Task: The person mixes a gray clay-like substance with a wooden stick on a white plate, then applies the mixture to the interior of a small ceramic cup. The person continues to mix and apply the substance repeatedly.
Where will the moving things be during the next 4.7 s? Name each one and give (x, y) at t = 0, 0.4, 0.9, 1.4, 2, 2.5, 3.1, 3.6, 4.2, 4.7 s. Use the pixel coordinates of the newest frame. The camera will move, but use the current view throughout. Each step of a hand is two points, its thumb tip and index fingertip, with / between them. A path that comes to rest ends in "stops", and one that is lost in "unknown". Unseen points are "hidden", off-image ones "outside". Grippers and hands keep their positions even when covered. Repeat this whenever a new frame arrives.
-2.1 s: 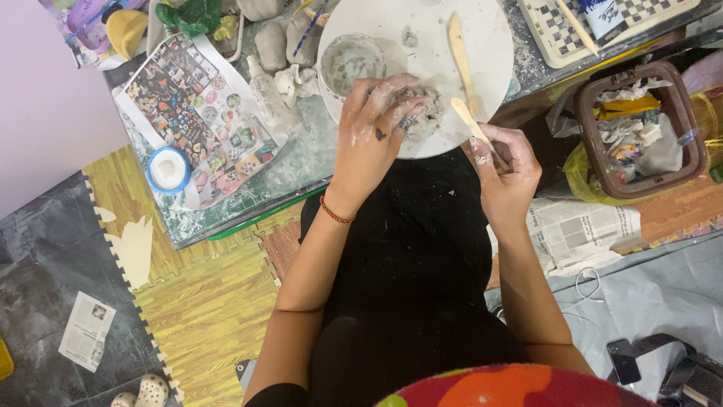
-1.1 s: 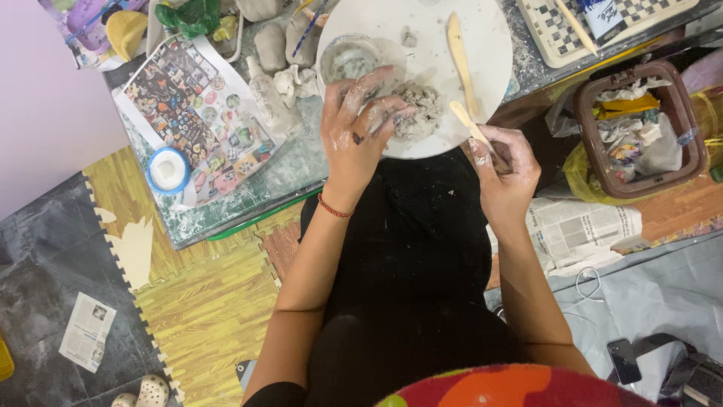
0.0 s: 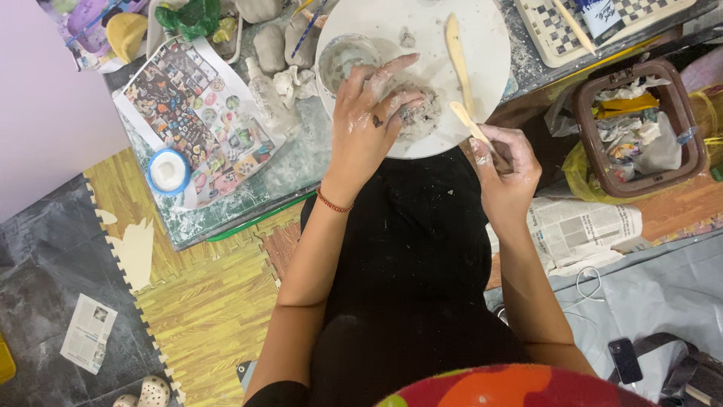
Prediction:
blue-and-white ceramic cup: (348, 63) (348, 63) (348, 63) (348, 73) (362, 102) (396, 153) (393, 140) (388, 147) (412, 159) (415, 155)
flat wooden sculpting stick: (478, 135) (475, 137) (473, 135) (466, 119) (505, 144) (465, 177) (446, 204) (475, 152) (465, 183) (470, 171)
left hand: (400, 113)/(419, 100) (411, 114)/(403, 105) (411, 120)/(411, 107) (382, 93)/(299, 52) (393, 133)/(322, 86) (412, 185)/(398, 131) (417, 171)/(392, 120) (416, 155)/(385, 138) (429, 195)/(404, 116) (433, 205)/(405, 113)
right hand: (475, 144)/(480, 132) (472, 146)/(479, 134) (467, 147)/(475, 134) (475, 141)/(483, 136) (523, 154)/(531, 156) (462, 181)/(466, 178) (449, 212)/(450, 195) (494, 145)/(497, 151) (461, 173)/(471, 174) (466, 167)/(478, 170)

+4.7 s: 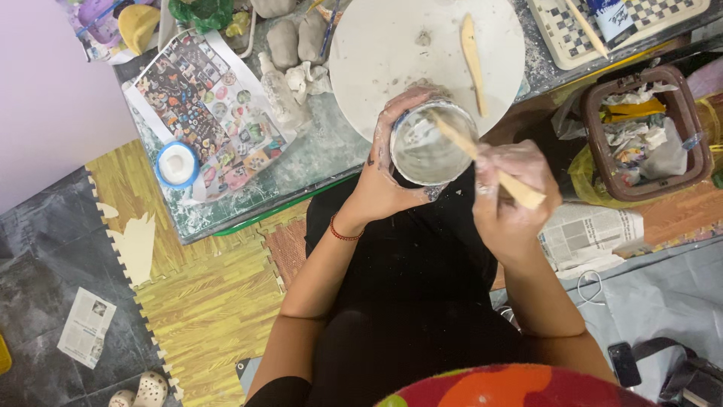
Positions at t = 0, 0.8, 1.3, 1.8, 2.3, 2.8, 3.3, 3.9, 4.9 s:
blue-and-white ceramic cup: (433, 142) (442, 150) (448, 173) (459, 156) (458, 125) (460, 116) (443, 105) (417, 96) (458, 27)
flat wooden sculpting stick: (486, 159) (503, 165) (478, 207) (523, 182) (501, 168) (500, 155) (495, 135) (477, 136) (510, 157)
left hand: (446, 194)/(422, 102) (449, 206)/(438, 108) (434, 229)/(462, 129) (437, 214)/(479, 113) (445, 186)/(473, 85) (451, 174)/(478, 74) (438, 160)/(458, 58) (419, 151)/(420, 56) (476, 85)/(451, 46)
right hand: (481, 156)/(494, 159) (505, 168)/(515, 169) (461, 213)/(477, 204) (506, 190)/(499, 176) (486, 193)/(494, 167) (482, 171)/(492, 154) (483, 137)/(486, 130) (479, 142)/(481, 135) (540, 157)/(527, 148)

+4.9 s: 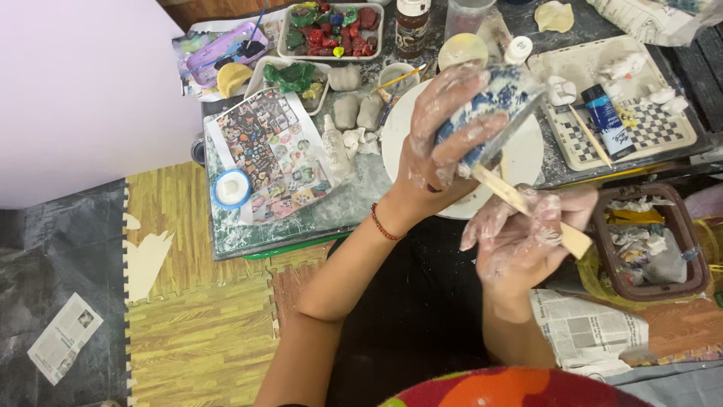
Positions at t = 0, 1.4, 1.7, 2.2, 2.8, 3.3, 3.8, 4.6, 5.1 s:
blue-and-white ceramic cup: (497, 113) (434, 132) (418, 131) (427, 156) (439, 164) (441, 171) (441, 198) (441, 185) (443, 188)
flat wooden sculpting stick: (528, 208) (478, 181) (478, 169) (496, 164) (516, 177) (495, 168) (466, 245) (460, 222) (493, 224)
left hand: (503, 156)/(495, 121) (433, 172)/(453, 112) (418, 167)/(435, 115) (428, 191)/(434, 127) (447, 208)/(429, 120) (441, 218)/(438, 128) (414, 244)/(460, 159) (425, 233)/(450, 151) (427, 234)/(453, 154)
right hand: (552, 208)/(540, 204) (500, 181)/(493, 186) (486, 157)/(488, 167) (494, 164)/(510, 162) (511, 162)/(522, 165) (487, 156)/(498, 158) (453, 266)/(460, 253) (445, 239)/(460, 233) (478, 231)/(494, 226)

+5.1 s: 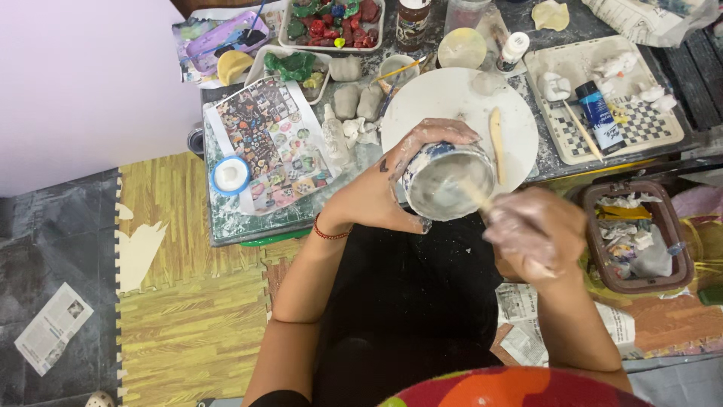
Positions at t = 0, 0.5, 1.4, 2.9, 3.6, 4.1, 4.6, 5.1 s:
blue-and-white ceramic cup: (447, 181) (451, 178) (455, 180) (465, 190) (455, 164) (455, 161) (439, 119) (458, 97)
flat wooden sculpting stick: (497, 217) (467, 219) (477, 216) (511, 234) (487, 232) (499, 225) (528, 188) (527, 185)
left hand: (431, 227)/(459, 147) (433, 223)/(462, 143) (438, 228)/(459, 147) (445, 239)/(464, 162) (478, 205)/(426, 164) (472, 200)/(429, 155) (450, 156)/(408, 90) (459, 125)/(441, 68)
right hand: (481, 225)/(498, 219) (461, 237)/(469, 225) (465, 236)/(481, 233) (485, 241)/(504, 234) (503, 248)/(494, 227) (500, 231)/(508, 222) (551, 185)/(536, 195) (544, 191)/(536, 191)

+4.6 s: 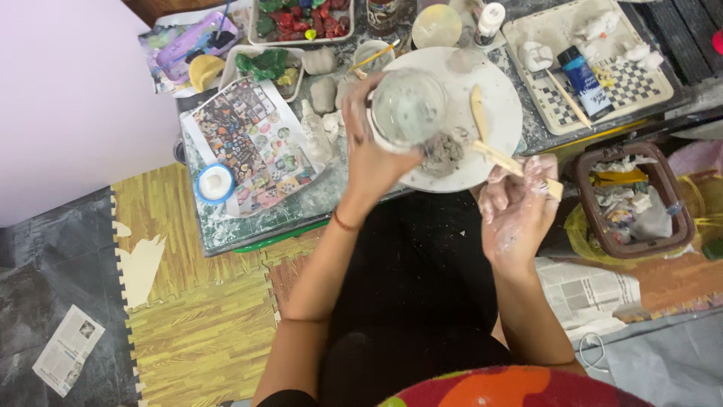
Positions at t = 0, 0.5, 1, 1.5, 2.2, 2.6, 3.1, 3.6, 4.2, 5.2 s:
blue-and-white ceramic cup: (407, 109) (428, 82) (424, 81) (406, 93) stops
flat wooden sculpting stick: (515, 168) (515, 165) (518, 169) (514, 167) (508, 174) (499, 176) (496, 176) (496, 175) (485, 177) (479, 182)
left hand: (432, 142)/(380, 77) (443, 107)/(417, 49) (439, 107)/(422, 48) (435, 91)/(435, 94) (436, 163)/(442, 143) (423, 161)/(431, 143) (424, 156)/(427, 141) (427, 160)/(438, 142) (426, 165)/(429, 132) (442, 155)/(453, 130)
right hand: (538, 164)/(524, 176) (536, 168)/(527, 169) (538, 166)/(530, 167) (538, 167)/(527, 169) (522, 170)/(518, 173) (511, 171)/(508, 175) (509, 172)/(506, 174) (503, 173)/(502, 168) (492, 177)/(493, 172) (490, 183)/(491, 183)

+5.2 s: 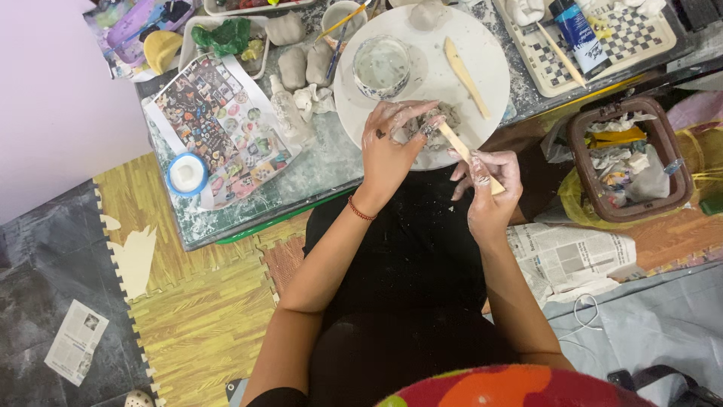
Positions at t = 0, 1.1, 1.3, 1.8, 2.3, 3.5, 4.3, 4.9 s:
flat wooden sculpting stick: (469, 156) (494, 145) (493, 142) (479, 115) (463, 123) stops
round white turntable plate: (421, 88) (421, 88) (421, 88) (419, 88) (431, 109) stops
yellow paintbrush: (345, 19) (345, 19) (345, 19) (345, 19) (347, 20) outside (328, 1) outside
small white plastic cup: (342, 21) (342, 21) (342, 21) (342, 21) (342, 21) (342, 21) (357, 47) outside
left hand: (424, 133)/(434, 105) (424, 141)/(439, 119) (425, 136)/(436, 118) (400, 130)/(413, 110) (340, 43)/(333, 27) (315, 35)/(308, 14) (344, 49)/(328, 31) outside
right hand: (478, 161)/(479, 161) (506, 153)/(509, 154) (505, 152)/(508, 152) (492, 120)/(492, 123) (472, 44)/(474, 29) outside outside outside

